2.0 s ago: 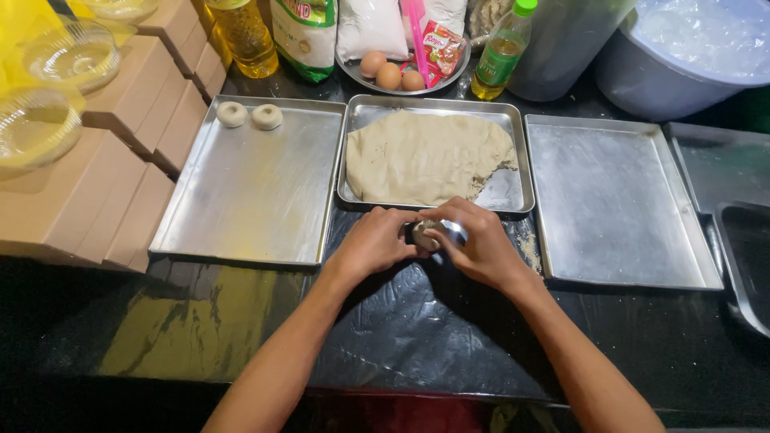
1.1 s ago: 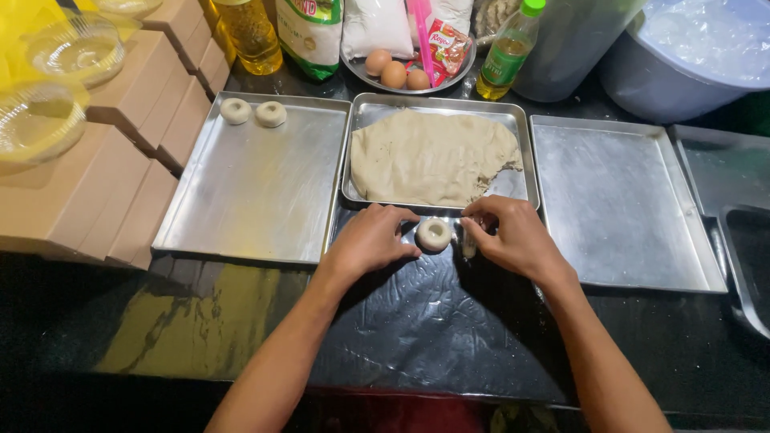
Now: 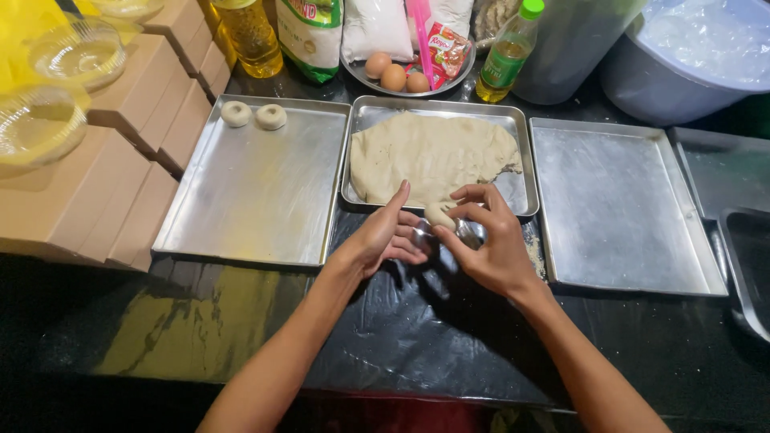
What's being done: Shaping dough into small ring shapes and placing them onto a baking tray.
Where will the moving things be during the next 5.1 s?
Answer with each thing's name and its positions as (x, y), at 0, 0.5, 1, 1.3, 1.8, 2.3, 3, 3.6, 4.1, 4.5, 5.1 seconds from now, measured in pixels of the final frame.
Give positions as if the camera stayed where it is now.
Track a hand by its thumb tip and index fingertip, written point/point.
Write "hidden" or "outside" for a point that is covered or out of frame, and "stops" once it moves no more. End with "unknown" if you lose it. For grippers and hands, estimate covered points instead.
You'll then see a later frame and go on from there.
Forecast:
dough ring: (439, 216) (427, 220) (421, 226) (421, 222) (421, 223) (419, 221) (418, 221) (419, 226) (424, 227) (425, 230) (434, 221)
left hand: (403, 183)/(427, 229) (406, 180)/(443, 204) (412, 183)/(443, 214) (412, 182)/(445, 211) (415, 184)/(441, 210) (412, 184)/(440, 207) (413, 184)/(438, 206) (412, 185)/(440, 208) (417, 187)/(445, 206) (413, 188)/(439, 202) (423, 194)/(449, 202)
right hand: (440, 233)/(450, 217) (423, 247)/(429, 221) (424, 251)/(431, 231) (421, 245)/(427, 223) (420, 247)/(427, 231) (419, 247)/(423, 222) (417, 251)/(423, 224) (431, 234)/(434, 207) (435, 226)/(428, 202) (435, 229)/(435, 212) (453, 213)/(459, 196)

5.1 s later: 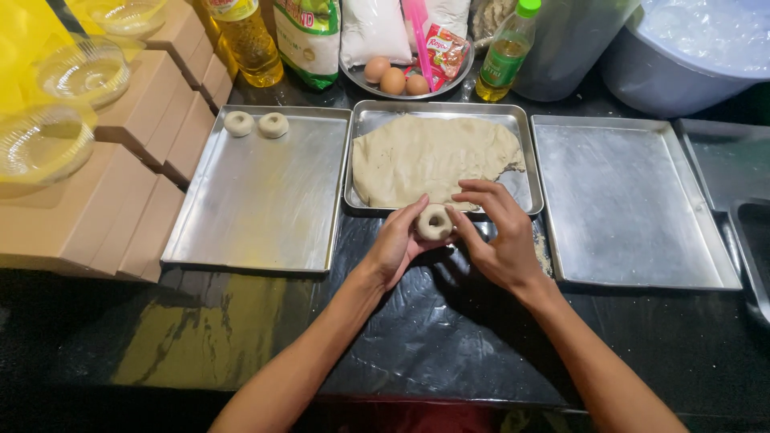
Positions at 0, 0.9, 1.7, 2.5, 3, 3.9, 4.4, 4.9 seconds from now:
left hand: (422, 196)/(448, 203) (418, 192)/(450, 210) (416, 193)/(447, 214) (433, 204)/(442, 204) (414, 194)/(434, 197) (425, 200)/(443, 205) (430, 202)/(445, 202) (436, 206)/(446, 206)
right hand: (451, 214)/(456, 197) (433, 249)/(441, 230) (425, 253)/(432, 235) (439, 232)/(440, 207) (433, 231)/(433, 209) (455, 215)/(452, 204) stops

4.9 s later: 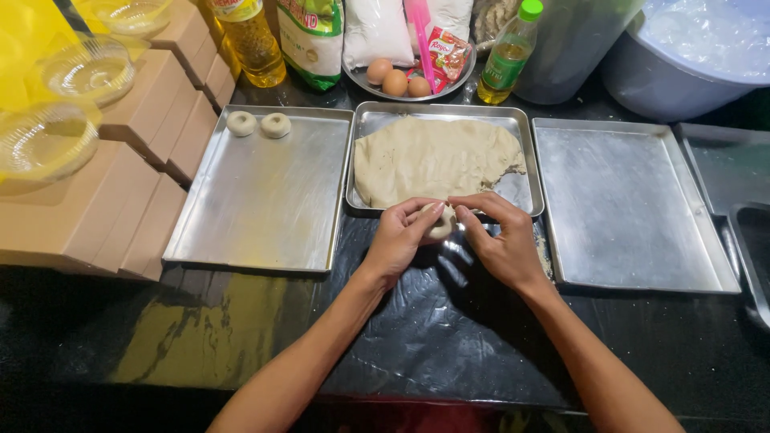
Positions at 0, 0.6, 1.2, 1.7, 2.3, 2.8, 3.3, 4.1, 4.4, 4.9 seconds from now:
dough ring: (439, 221) (438, 213) (445, 217) (430, 222) (422, 229) (419, 230) (397, 237) (318, 139) (300, 127) (303, 126)
left hand: (437, 207)/(447, 207) (418, 194)/(442, 196) (424, 200)/(444, 199) (421, 197)/(443, 201) (418, 195)/(441, 209) (409, 192)/(434, 204) (371, 181)/(404, 195) (250, 160)/(277, 170) (236, 151)/(268, 162) (248, 153)/(279, 164)
right hand: (459, 212)/(453, 199) (450, 226)/(456, 193) (442, 239)/(451, 222) (427, 247)/(435, 228) (424, 255)/(430, 237) (436, 239)/(432, 215) (392, 252)/(385, 223) (309, 134)/(304, 120) (285, 113)/(290, 113) (289, 111)/(297, 107)

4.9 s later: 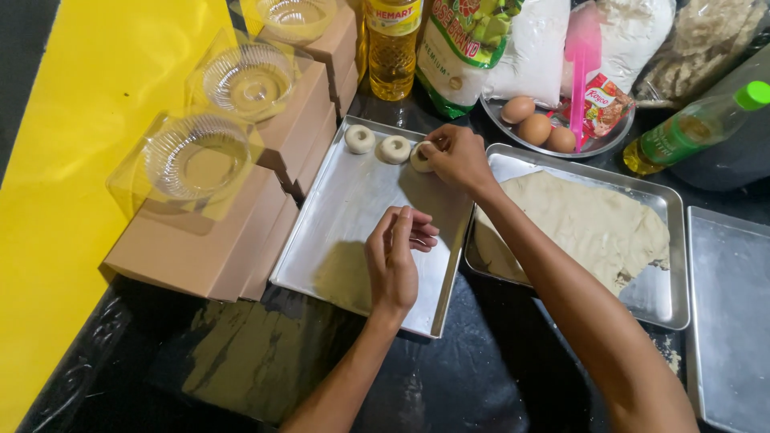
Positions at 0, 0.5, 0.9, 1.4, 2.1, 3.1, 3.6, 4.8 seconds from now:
left hand: (403, 209)/(428, 223) (406, 213)/(429, 225) (408, 211)/(431, 225) (426, 217)/(439, 229) (526, 252)/(518, 252) (684, 321)/(680, 310) (650, 318)/(647, 294) (663, 345)/(653, 287)
right hand: (424, 146)/(430, 141) (446, 147)/(438, 141) (459, 151)/(441, 141) (513, 145)/(501, 144) (634, 275)/(624, 263) (691, 299)/(723, 276) (666, 311)/(674, 300) (673, 284)/(649, 278)

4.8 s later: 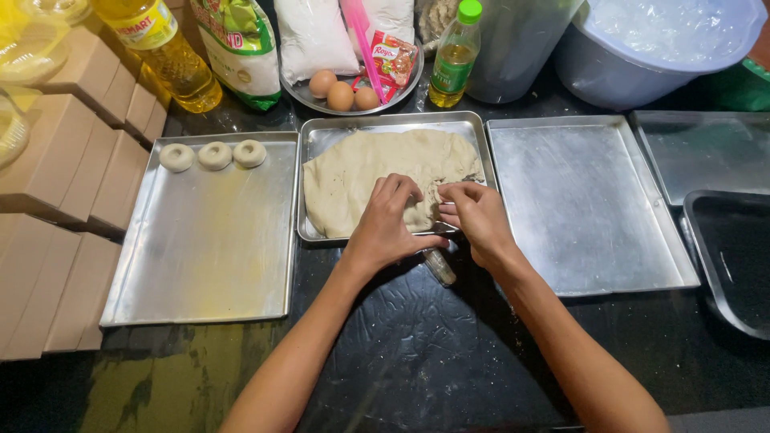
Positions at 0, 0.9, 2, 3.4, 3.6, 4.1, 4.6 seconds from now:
small rough lump of dough: hidden hidden hidden (426, 202) (428, 205) (439, 206) (443, 203)
left hand: (444, 242)/(419, 198) (429, 209)/(418, 195) (432, 216)/(413, 170) (416, 213)/(409, 167) (425, 213)/(420, 168) (428, 217)/(433, 183) (428, 217)/(431, 188)
right hand: (448, 190)/(438, 192) (453, 198)/(455, 176) (442, 200)/(437, 183) (418, 213)/(424, 188) (424, 209)/(426, 191) (434, 211)/(429, 195) (439, 204)/(436, 192)

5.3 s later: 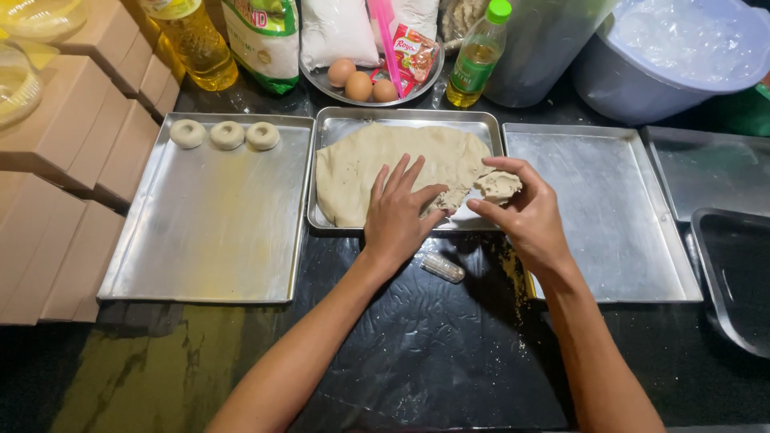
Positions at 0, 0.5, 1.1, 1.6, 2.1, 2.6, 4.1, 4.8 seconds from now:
small rough lump of dough: (498, 185) (483, 192) (447, 204) (452, 202) (490, 191) (497, 199) (455, 209) (480, 208)
right hand: (472, 203)/(482, 164) (467, 189)/(471, 189) (440, 212)/(442, 189) (446, 203)/(450, 188) (477, 190)/(473, 177) (505, 170)/(504, 212) (437, 203)/(443, 195) (479, 175)/(477, 205)

